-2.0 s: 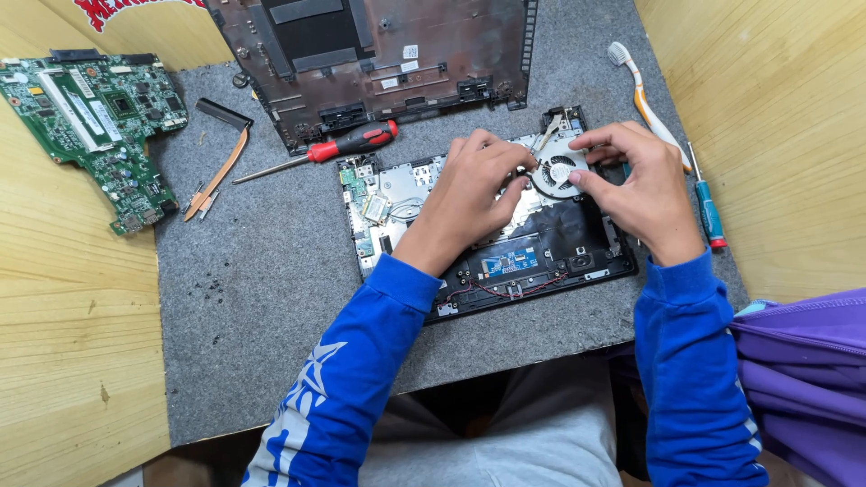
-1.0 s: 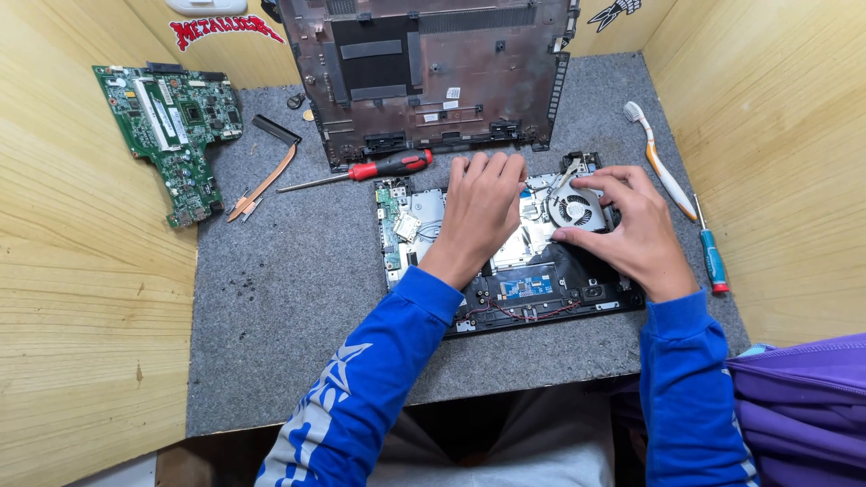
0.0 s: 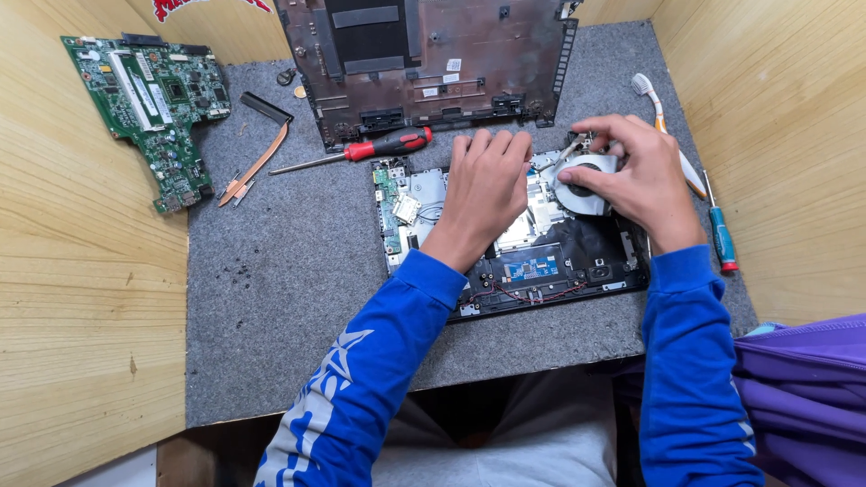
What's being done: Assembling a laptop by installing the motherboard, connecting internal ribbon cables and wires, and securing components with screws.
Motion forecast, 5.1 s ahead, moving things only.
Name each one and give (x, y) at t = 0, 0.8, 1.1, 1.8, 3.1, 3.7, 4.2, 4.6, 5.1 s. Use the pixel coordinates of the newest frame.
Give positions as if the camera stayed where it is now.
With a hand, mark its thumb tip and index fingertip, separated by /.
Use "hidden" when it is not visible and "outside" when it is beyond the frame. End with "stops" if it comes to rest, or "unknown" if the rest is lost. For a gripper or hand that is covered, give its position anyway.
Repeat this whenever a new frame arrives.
green motherboard: (157, 106) (157, 106) (157, 106) (162, 89) (423, 106) (472, 189) (484, 190) (492, 204) (509, 243)
left hand: (524, 165)/(524, 162) (526, 172)/(522, 168) (455, 114)/(454, 122) (173, 130)/(159, 122) (393, 139)/(392, 112) (476, 209)/(449, 184) (496, 219)/(481, 194) (496, 230)/(473, 192) (501, 258)/(493, 176)
right hand: (565, 174)/(576, 127) (579, 191)/(580, 157) (583, 195)/(580, 161) (666, 185)/(636, 162) (671, 140)/(672, 131) (608, 171)/(606, 164) (554, 189)/(557, 177) (578, 160)/(570, 153) (573, 145)/(571, 152)

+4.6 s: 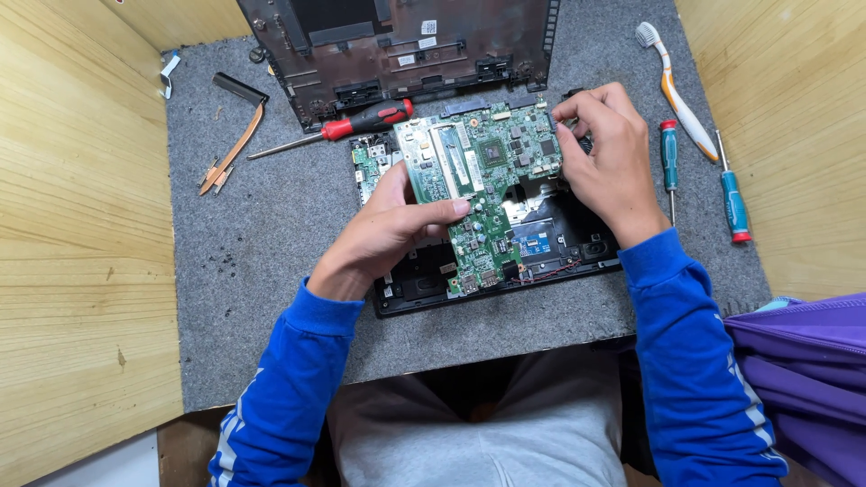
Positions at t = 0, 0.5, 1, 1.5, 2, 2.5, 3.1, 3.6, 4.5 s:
green motherboard: (478, 179) (495, 222) (490, 234) (434, 141) (479, 140) (541, 195) (540, 193) (528, 208) (542, 209)
red and black speaker wire: (544, 275) (544, 275) (544, 275) (544, 275) (544, 275) (534, 279) (522, 284) (536, 292) (548, 292)
left hand: (468, 209)/(449, 169) (472, 240)/(467, 150) (467, 232)/(491, 173) (436, 181)/(421, 133) (433, 207)/(462, 159) (488, 229)/(477, 194) (477, 283)/(480, 279) (498, 323)/(489, 320) (524, 318)/(517, 320)
right hand: (564, 127)/(556, 120) (559, 110)/(557, 118) (558, 115)/(554, 120) (588, 107)/(576, 107) (579, 142)/(585, 111) (621, 179)/(627, 155) (620, 176)/(620, 160) (599, 187)/(601, 167) (635, 182)/(635, 181)

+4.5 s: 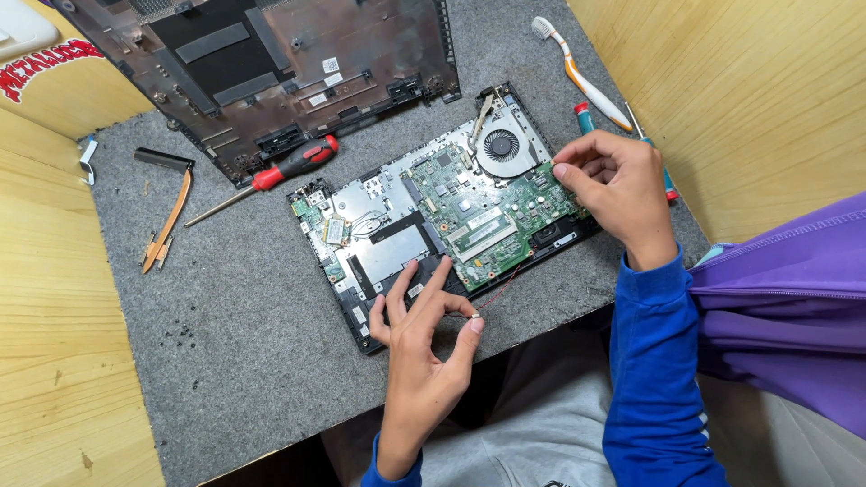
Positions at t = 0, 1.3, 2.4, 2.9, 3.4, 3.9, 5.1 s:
left hand: (479, 322)/(473, 326) (503, 295)/(491, 295) (460, 210)/(427, 166) stops
right hand: (558, 167)/(558, 167) (577, 181)/(570, 182) (533, 164)/(525, 150) (474, 148)/(474, 148) (472, 142)/(475, 143) (478, 149)/(476, 152) (485, 172)/(475, 150)

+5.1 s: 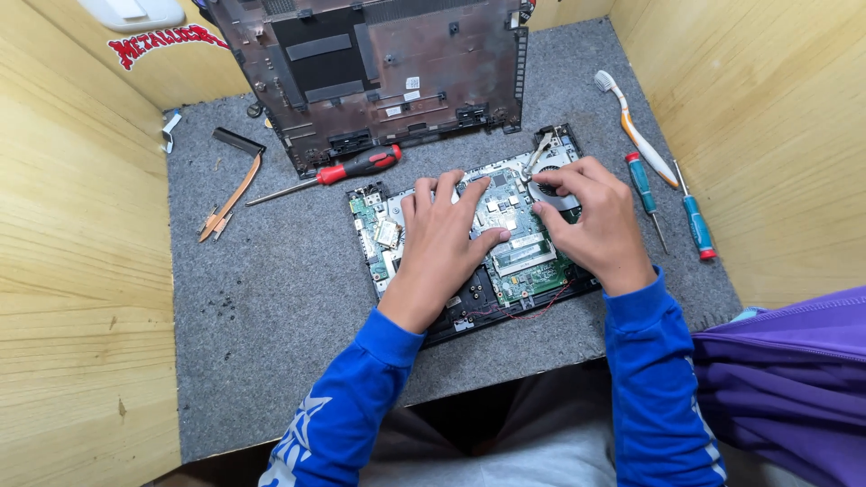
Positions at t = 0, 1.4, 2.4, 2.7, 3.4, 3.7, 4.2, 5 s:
silver laptop cooling fan: (552, 184) (553, 180) (559, 176) (558, 176) (554, 177) (557, 178) (556, 178) (573, 172)
left hand: (505, 235)/(483, 183) (506, 233)/(485, 182) (545, 230)/(529, 197) (546, 209)/(552, 194) (534, 203)/(534, 206) (534, 198)/(538, 204) (532, 202)/(545, 197) (528, 187)/(524, 174)
right hand: (540, 201)/(534, 179) (551, 206)/(550, 206) (588, 174)/(572, 157) (585, 183)/(580, 166) (580, 181)/(582, 160) (585, 180)/(580, 156) (576, 189)/(572, 160) (562, 198)/(579, 163)

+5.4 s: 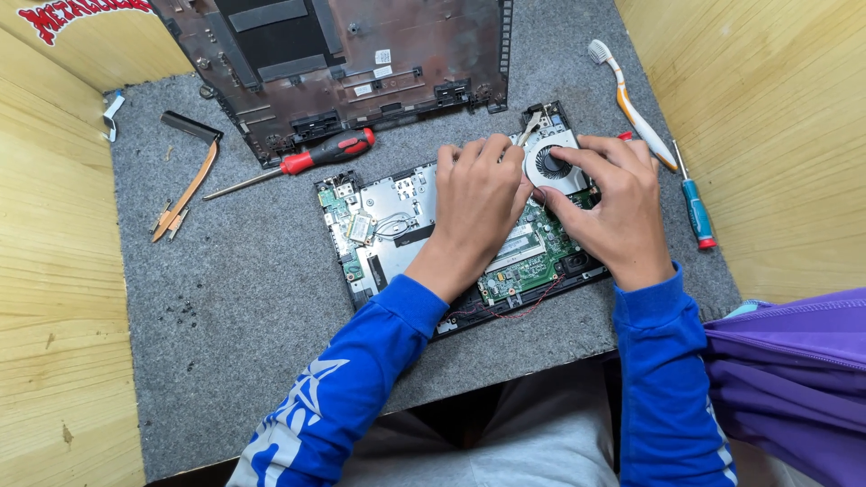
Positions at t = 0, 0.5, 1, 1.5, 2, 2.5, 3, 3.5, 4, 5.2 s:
left hand: (517, 174)/(514, 167) (509, 172)/(507, 173) (519, 175)/(510, 169) (521, 198)/(523, 194) (517, 197)/(512, 198) (547, 210)/(547, 207) (541, 205)/(540, 203) (547, 205)/(542, 204) (553, 209)/(546, 213) (308, 148)/(320, 139)
right hand: (543, 188)/(554, 152) (555, 184)/(550, 152) (551, 183)/(554, 149) (552, 193)/(555, 162) (546, 194)/(552, 164) (556, 193)/(556, 162) (557, 193)/(557, 163) (555, 192)/(556, 162) (556, 192)/(557, 163) (642, 147)/(646, 129)

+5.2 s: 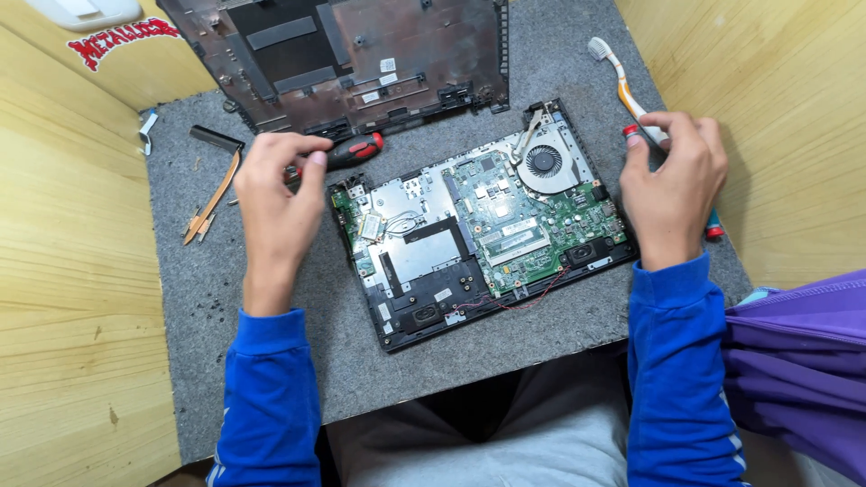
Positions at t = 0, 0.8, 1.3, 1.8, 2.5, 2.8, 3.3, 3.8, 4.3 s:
white and orange toothbrush: (625, 95) (611, 80) (616, 71) (602, 76) (597, 84) stops
small wireless card with wires: (371, 226) (371, 226) (371, 226) (371, 226) (370, 230) (365, 206) (375, 189) (377, 180) hidden
left hand: (317, 155)/(328, 146) (311, 172)/(299, 157) (300, 179)/(292, 167) (303, 184)/(293, 162) (379, 263)/(378, 226) (376, 224)/(371, 202) (390, 212)/(377, 173) (383, 200)/(370, 171) (413, 208)/(407, 174)
right hand: (639, 140)/(641, 122) (619, 105)/(638, 97) (618, 86)/(631, 73) (619, 101)/(619, 76) (602, 98)/(612, 82) (600, 94)/(609, 80) (603, 96)/(611, 85) (619, 149)/(636, 138) (648, 111)/(658, 99)

